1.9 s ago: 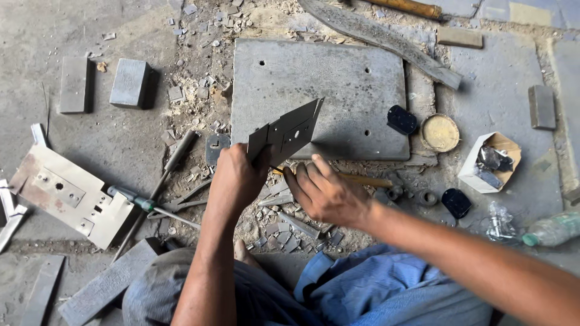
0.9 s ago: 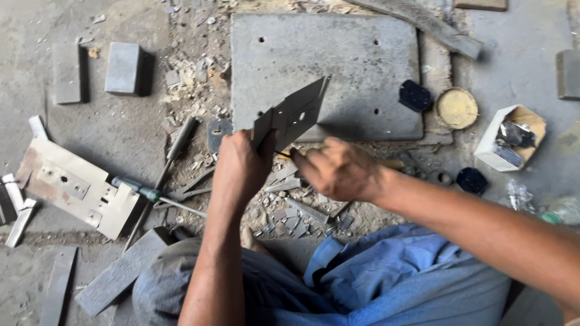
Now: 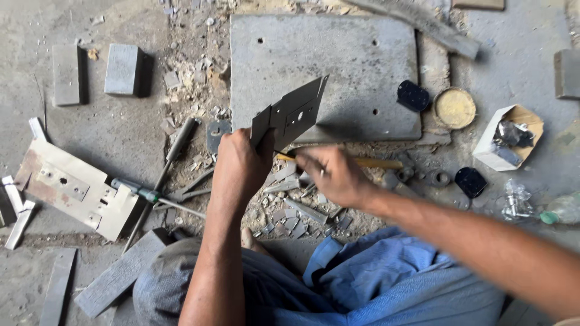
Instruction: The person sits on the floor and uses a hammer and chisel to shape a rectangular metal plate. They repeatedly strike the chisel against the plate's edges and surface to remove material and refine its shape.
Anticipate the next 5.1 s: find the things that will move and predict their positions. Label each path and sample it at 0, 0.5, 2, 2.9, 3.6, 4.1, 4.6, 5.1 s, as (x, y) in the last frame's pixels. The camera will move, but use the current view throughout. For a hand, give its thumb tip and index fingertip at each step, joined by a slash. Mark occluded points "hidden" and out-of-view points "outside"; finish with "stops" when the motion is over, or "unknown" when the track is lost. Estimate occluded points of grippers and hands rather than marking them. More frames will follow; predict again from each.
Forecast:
T-handle tap wrench: (304, 163) (285, 159) (290, 159) (283, 156) (292, 160) stops
right hand: (296, 168)/(301, 169) (314, 194)/(299, 167) (301, 174)/(308, 166) (306, 177)/(307, 155) (312, 195)/(296, 160) (301, 174)/(296, 162) (310, 191)/(298, 158) (308, 183)/(314, 157)

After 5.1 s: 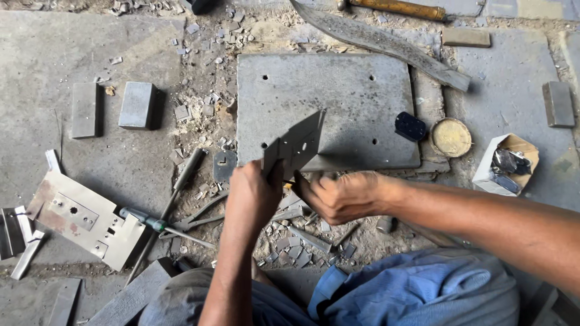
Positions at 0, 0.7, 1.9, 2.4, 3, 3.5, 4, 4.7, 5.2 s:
T-handle tap wrench: (299, 186) (300, 186) (304, 189) (303, 186) (297, 184) (300, 185) (309, 188) (319, 192) (310, 188)
left hand: (281, 163)/(274, 172) (283, 164)/(276, 172) (286, 165)/(276, 176) (286, 165)/(280, 174) (278, 161)/(271, 169) (280, 161)/(273, 170) (287, 163)/(283, 169) (294, 173)/(291, 182) (291, 172)/(287, 181)
right hand: (317, 207)/(322, 182) (316, 215)/(311, 189) (323, 221)/(316, 197) (315, 208)/(314, 196) (318, 212)/(308, 188) (303, 191)/(303, 187) (334, 216)/(314, 187) (329, 186)/(324, 177) (329, 218)/(314, 191)

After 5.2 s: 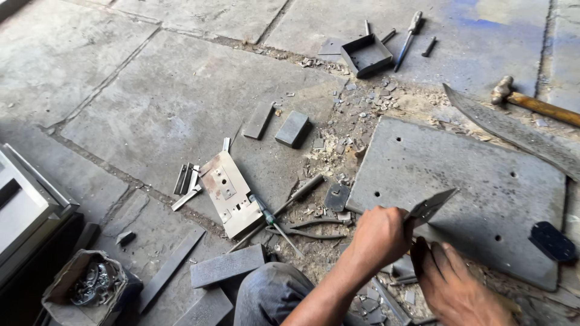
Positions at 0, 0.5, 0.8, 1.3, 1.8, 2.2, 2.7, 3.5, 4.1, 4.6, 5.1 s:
T-handle tap wrench: (419, 249) (434, 250) (425, 248) (407, 237) (421, 241) (413, 241) (413, 239) (420, 244) (433, 261) (428, 250) (426, 247)
left hand: (409, 223)/(401, 230) (412, 228)/(407, 232) (397, 219)/(392, 221) (408, 214)/(398, 214) (409, 215)/(398, 214) (414, 213)/(403, 213) (407, 215)/(395, 215) (407, 217)/(395, 219) (414, 220)/(402, 226) (410, 216)/(400, 221) (404, 211)/(392, 214)
right hand: (430, 288)/(421, 254) (435, 253)/(432, 238) (436, 250)/(440, 228) (409, 260)/(405, 251) (418, 274)/(418, 246) (416, 260)/(420, 255) (424, 265)/(431, 251) (421, 280)/(424, 253) (443, 255)/(439, 249) (436, 282)/(453, 254) (466, 269)/(471, 246)

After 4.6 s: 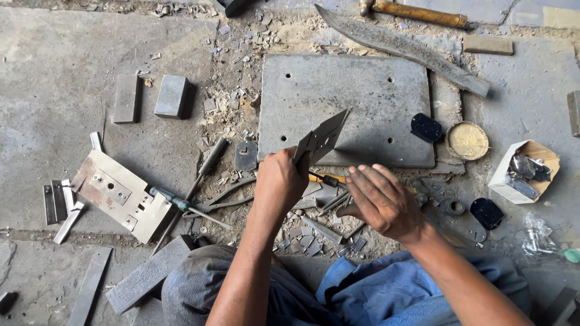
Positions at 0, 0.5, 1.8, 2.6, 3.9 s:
right hand: (343, 207)/(350, 177) (362, 186)/(361, 165) (352, 198)/(355, 172) (344, 196)/(347, 172) (365, 182)/(367, 186)

